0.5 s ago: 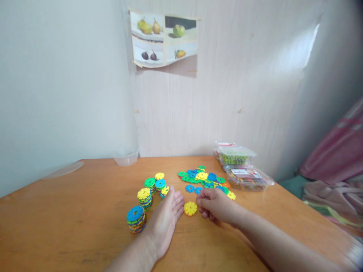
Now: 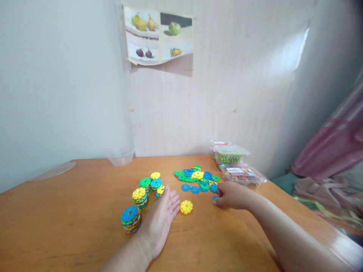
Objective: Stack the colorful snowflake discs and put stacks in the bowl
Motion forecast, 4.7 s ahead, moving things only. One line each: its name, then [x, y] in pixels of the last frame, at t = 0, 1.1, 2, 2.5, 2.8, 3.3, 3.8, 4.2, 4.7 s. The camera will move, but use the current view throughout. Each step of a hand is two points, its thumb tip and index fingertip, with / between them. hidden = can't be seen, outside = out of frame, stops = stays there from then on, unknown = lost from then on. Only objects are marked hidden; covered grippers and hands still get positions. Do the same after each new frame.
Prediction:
blue snowflake disc: [216, 199] [186, 206] [186, 206] [186, 206] [186, 206] hidden hidden hidden hidden
blue snowflake disc: [196, 190] [196, 190] [198, 199] [202, 201] [202, 201] [185, 206] stops
blue snowflake disc: [186, 187] [186, 187] [186, 187] [186, 187] [186, 187] [186, 187] [186, 187] [184, 188] [191, 198]
right hand: [217, 201]/[222, 199] [194, 203]/[193, 199] [200, 195]/[200, 195] [205, 204]/[206, 200] [203, 204]/[206, 198] [192, 199]/[191, 198] [189, 189]/[191, 189] [188, 194]/[190, 189] [195, 194]/[197, 193]

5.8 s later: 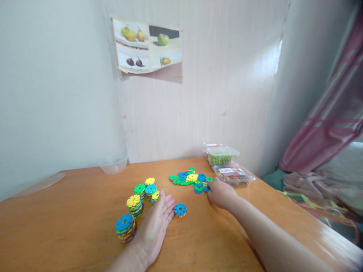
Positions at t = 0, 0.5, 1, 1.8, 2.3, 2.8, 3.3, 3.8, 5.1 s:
blue snowflake disc: [206, 189] [195, 196] [181, 206] [180, 209] [180, 209] hidden hidden hidden hidden
green snowflake disc: hidden hidden hidden [207, 194] [184, 203] [180, 208] [180, 208] [180, 208] hidden
yellow snowflake disc: hidden hidden [219, 193] [219, 193] [219, 193] [219, 193] [219, 193] [206, 195] [180, 208]
right hand: [212, 191]/[210, 191] [205, 189]/[206, 194] [188, 203]/[190, 207] [210, 197]/[211, 196] [189, 200]/[190, 203] [189, 214]/[186, 203] [197, 198]/[195, 197] [210, 193]/[208, 197] [184, 205]/[186, 202]

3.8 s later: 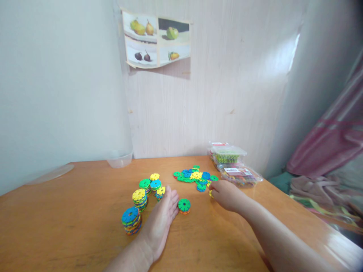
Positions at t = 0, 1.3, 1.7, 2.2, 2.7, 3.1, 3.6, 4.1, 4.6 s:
yellow snowflake disc: [211, 193] [184, 204] [184, 202] [184, 202] [184, 202] [184, 202] hidden hidden hidden
yellow snowflake disc: hidden hidden hidden [204, 198] [201, 198] [188, 195] [181, 203] stops
right hand: [214, 191]/[212, 196] [188, 202]/[190, 199] [187, 213]/[187, 207] [204, 193]/[205, 193] [205, 202]/[207, 196] [194, 192]/[195, 191] [203, 188]/[202, 189] [202, 193]/[202, 193] [202, 196]/[203, 194]

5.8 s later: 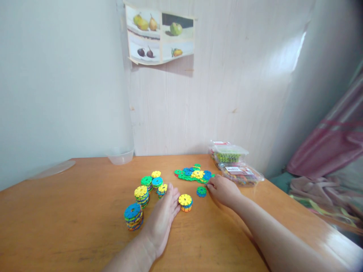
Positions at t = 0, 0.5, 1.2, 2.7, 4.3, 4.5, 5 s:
blue snowflake disc: [209, 185] [186, 197] [186, 200] [186, 200] hidden hidden hidden
green snowflake disc: [201, 190] [201, 190] [201, 190] [189, 194] hidden hidden hidden
right hand: [210, 185]/[211, 189] [191, 193]/[193, 196] [195, 201]/[188, 202] [193, 195]/[190, 192] [195, 190]/[196, 191] [198, 195]/[198, 195] [198, 197]/[196, 192]

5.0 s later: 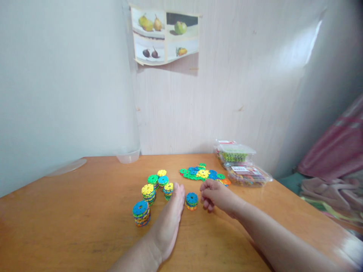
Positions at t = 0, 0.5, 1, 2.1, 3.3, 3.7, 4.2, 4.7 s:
blue snowflake disc: [213, 175] [213, 175] hidden [207, 193] [201, 190] [192, 195] stops
right hand: [204, 196]/[202, 191] [218, 183]/[214, 179] [218, 183]/[211, 175] [208, 196]/[213, 195] [204, 185]/[206, 186] [195, 190]/[198, 192] [212, 183]/[210, 181] [209, 184]/[211, 188]

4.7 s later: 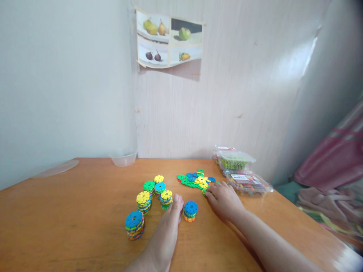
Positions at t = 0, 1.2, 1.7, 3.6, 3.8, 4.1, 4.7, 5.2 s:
green snowflake disc: [205, 193] [190, 206] [190, 206] hidden hidden hidden hidden hidden
yellow snowflake disc: hidden hidden [205, 193] [190, 206] [190, 206] [190, 206] [190, 206] hidden
green snowflake disc: hidden hidden hidden [210, 198] [211, 198] [209, 192] [193, 205] [190, 206]
right hand: [208, 192]/[210, 197] [200, 196]/[201, 199] [205, 197]/[206, 192] [211, 200]/[211, 198] [211, 199]/[213, 200] [211, 187]/[214, 195] [197, 197]/[200, 204] [214, 187]/[213, 191]

